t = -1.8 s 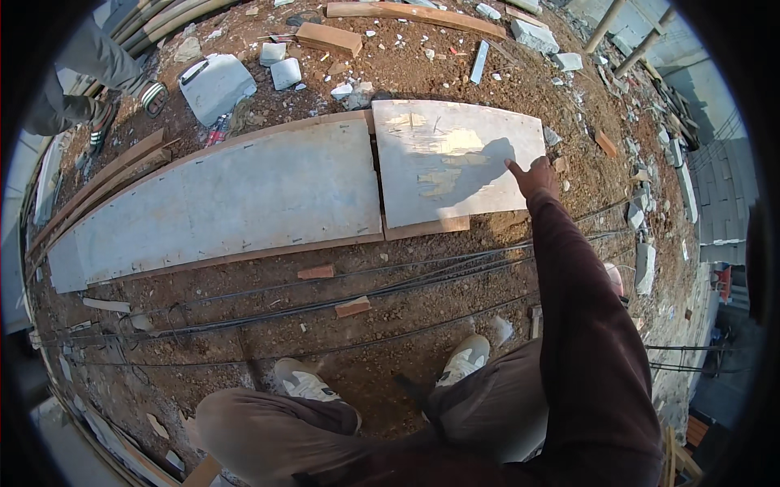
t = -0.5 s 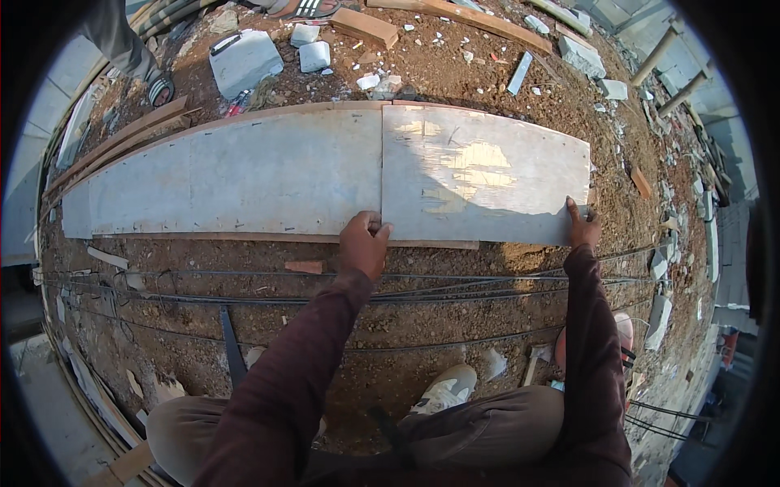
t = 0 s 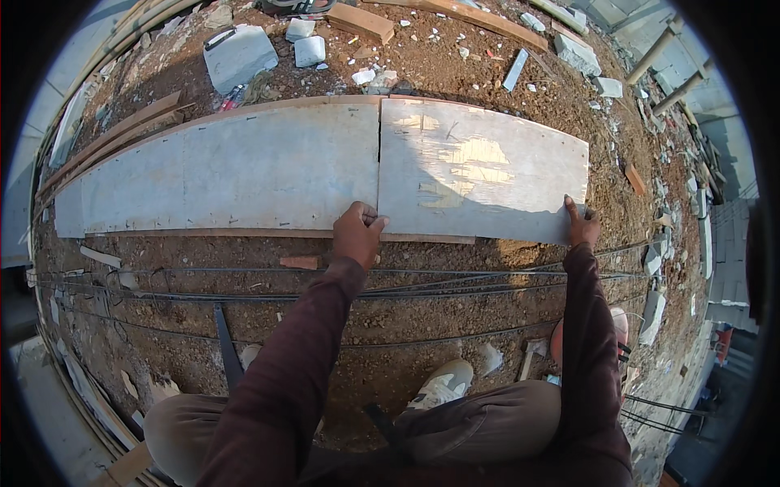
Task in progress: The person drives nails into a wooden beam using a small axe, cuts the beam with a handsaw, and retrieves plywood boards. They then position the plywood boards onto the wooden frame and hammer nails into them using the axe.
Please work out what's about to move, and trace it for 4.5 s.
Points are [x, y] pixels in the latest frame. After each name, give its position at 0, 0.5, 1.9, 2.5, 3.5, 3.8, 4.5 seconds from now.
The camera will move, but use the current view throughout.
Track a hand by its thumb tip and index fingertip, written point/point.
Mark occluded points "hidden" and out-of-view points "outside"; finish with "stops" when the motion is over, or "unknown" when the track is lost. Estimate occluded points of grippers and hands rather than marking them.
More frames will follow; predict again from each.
left hand: [387, 217]/[374, 214] [383, 217]/[375, 215] [381, 216]/[371, 216] [381, 218]/[372, 218] [378, 232]/[372, 187] [378, 234]/[374, 188] [382, 226]/[378, 184]
right hand: [564, 196]/[585, 208] [568, 195]/[588, 206] [389, 227]/[390, 177] [389, 236]/[392, 177] [387, 236]/[394, 180] [388, 235]/[400, 177] [391, 236]/[401, 180]

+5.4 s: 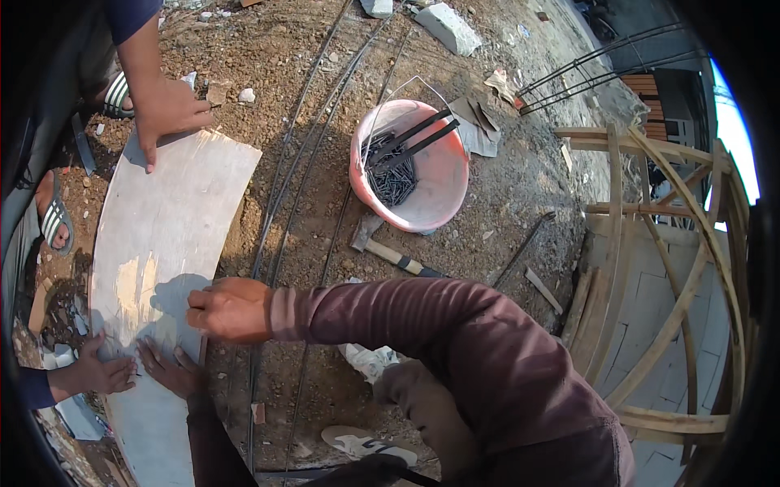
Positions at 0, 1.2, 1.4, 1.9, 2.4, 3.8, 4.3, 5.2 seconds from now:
small wooden-handled axe: [390, 253] [390, 253] [390, 253] [390, 253] [390, 253] [390, 240] [366, 276] [220, 359]
steel nail: hidden hidden hidden hidden [175, 337] [174, 356] [180, 358] [175, 367]
right hand: [214, 332]/[205, 317] [386, 178]/[390, 170] [390, 176]/[394, 169] [416, 130]/[416, 131] [172, 333]/[175, 329] [411, 263]/[416, 243] [394, 295]/[402, 279] [246, 365]/[252, 352]

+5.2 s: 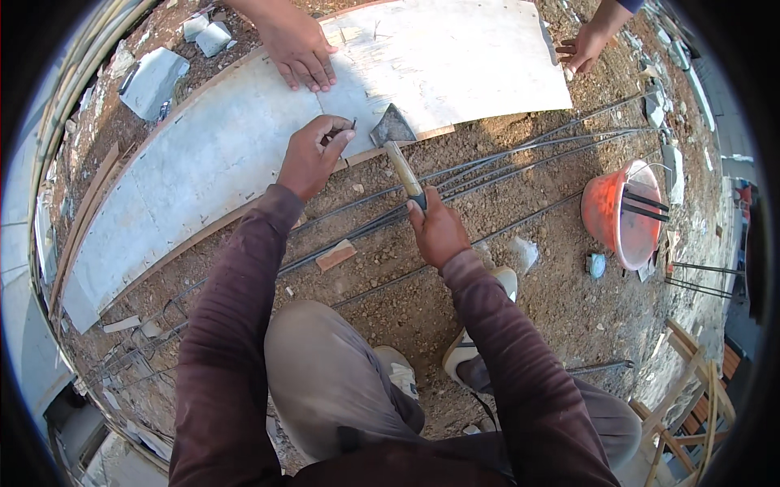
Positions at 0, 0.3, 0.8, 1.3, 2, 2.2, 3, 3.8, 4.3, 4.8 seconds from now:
small wooden-handled axe: [402, 167] [401, 168] [398, 176] [403, 173] [412, 179] [492, 210] [374, 175] [382, 180] [483, 174] [468, 187]
steel nail: [353, 124] [351, 137] [351, 143] stops
left hand: [346, 130]/[344, 124] [351, 143]/[349, 135] [348, 150]/[350, 138] [347, 149]/[350, 140] [322, 151]/[337, 131] [319, 151]/[336, 132] [323, 152]/[337, 131] [321, 152]/[335, 131] [313, 146]/[324, 124] [322, 147]/[325, 124]
right hand: [410, 200]/[423, 199] [409, 204]/[421, 200] [405, 215]/[416, 198] [406, 207]/[420, 182] [419, 235]/[429, 214] [430, 228]/[432, 204] [405, 215]/[420, 207] [386, 230]/[398, 228] [464, 211]/[438, 217] [434, 218]/[424, 221]

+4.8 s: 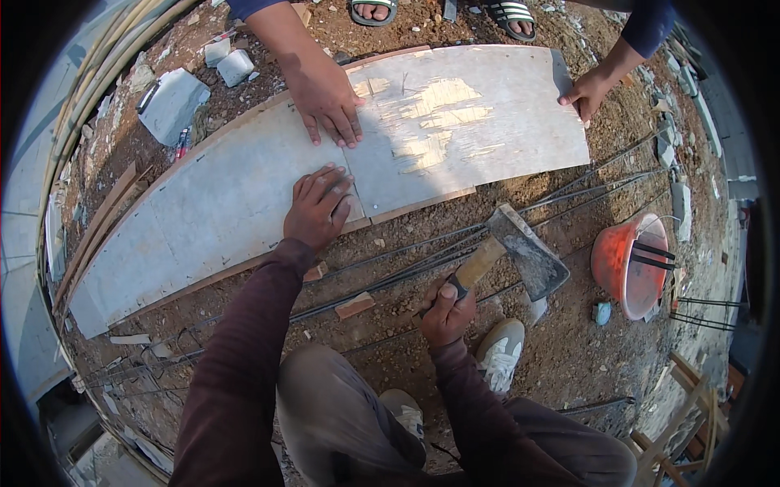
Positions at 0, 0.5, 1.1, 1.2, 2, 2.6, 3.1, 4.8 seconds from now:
small wooden-handled axe: [487, 256] [482, 301] [394, 244] [411, 241] [418, 224] [460, 253] [538, 338] [553, 331]
left hand: [346, 200]/[350, 178] [344, 196]/[351, 178] [343, 194]/[351, 176] [342, 195]/[352, 177] [340, 198]/[352, 177] [341, 194]/[340, 169] [340, 188]/[336, 167] [453, 338]/[443, 323]
right hand: [453, 282]/[443, 282] [423, 293]/[425, 281] [426, 270]/[414, 274] [410, 277]/[409, 288] [419, 263]/[435, 256] [492, 273]/[508, 269] [549, 359]/[552, 358] [616, 271]/[616, 269]

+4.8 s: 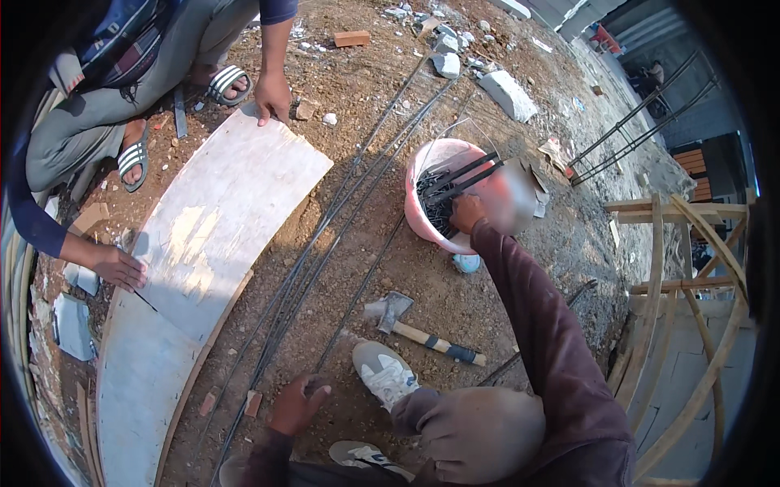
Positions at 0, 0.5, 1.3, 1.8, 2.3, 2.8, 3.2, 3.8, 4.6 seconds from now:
small wooden-handled axe: [414, 334] [414, 334] [414, 334] [411, 328] [290, 292] [242, 293] [273, 282] [293, 310] [305, 301]
steel nail: hidden [346, 339] [287, 325] [222, 286] [230, 290] [229, 288] hidden hidden hidden
left hand: [325, 386]/[317, 378] [351, 361]/[349, 346] [291, 323]/[295, 320] [226, 283]/[221, 280] [231, 290]/[226, 284] [232, 293]/[227, 287] [237, 301]/[218, 282] [226, 326]/[192, 290] [227, 327]/[192, 291]
right hand: [459, 210]/[460, 207] [355, 336]/[354, 336] [386, 328]/[392, 307] [428, 350]/[435, 336] [326, 318]/[321, 297] [285, 311]/[278, 288] [306, 304]/[307, 288] [301, 313]/[305, 298] [286, 309]/[291, 292]

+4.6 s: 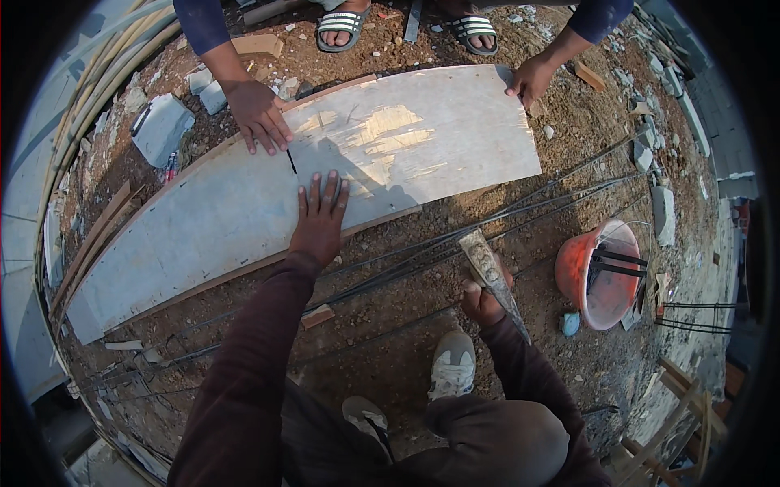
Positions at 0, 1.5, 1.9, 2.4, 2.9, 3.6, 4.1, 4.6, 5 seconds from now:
small wooden-handled axe: [490, 278] [422, 218] [392, 261] [439, 211] [410, 239] [430, 210] [509, 323] stops
left hand: [346, 233]/[343, 180] [343, 228]/[343, 180] [345, 237]/[324, 177] [337, 242]/[319, 181] unknown
right hand: [450, 267]/[464, 255] [439, 247]/[457, 251] [417, 290]/[437, 277] [447, 246]/[463, 243] [428, 269]/[447, 265] [439, 242]/[448, 253] [514, 343]/[528, 339] [579, 273]/[578, 272] [591, 286]/[591, 286]

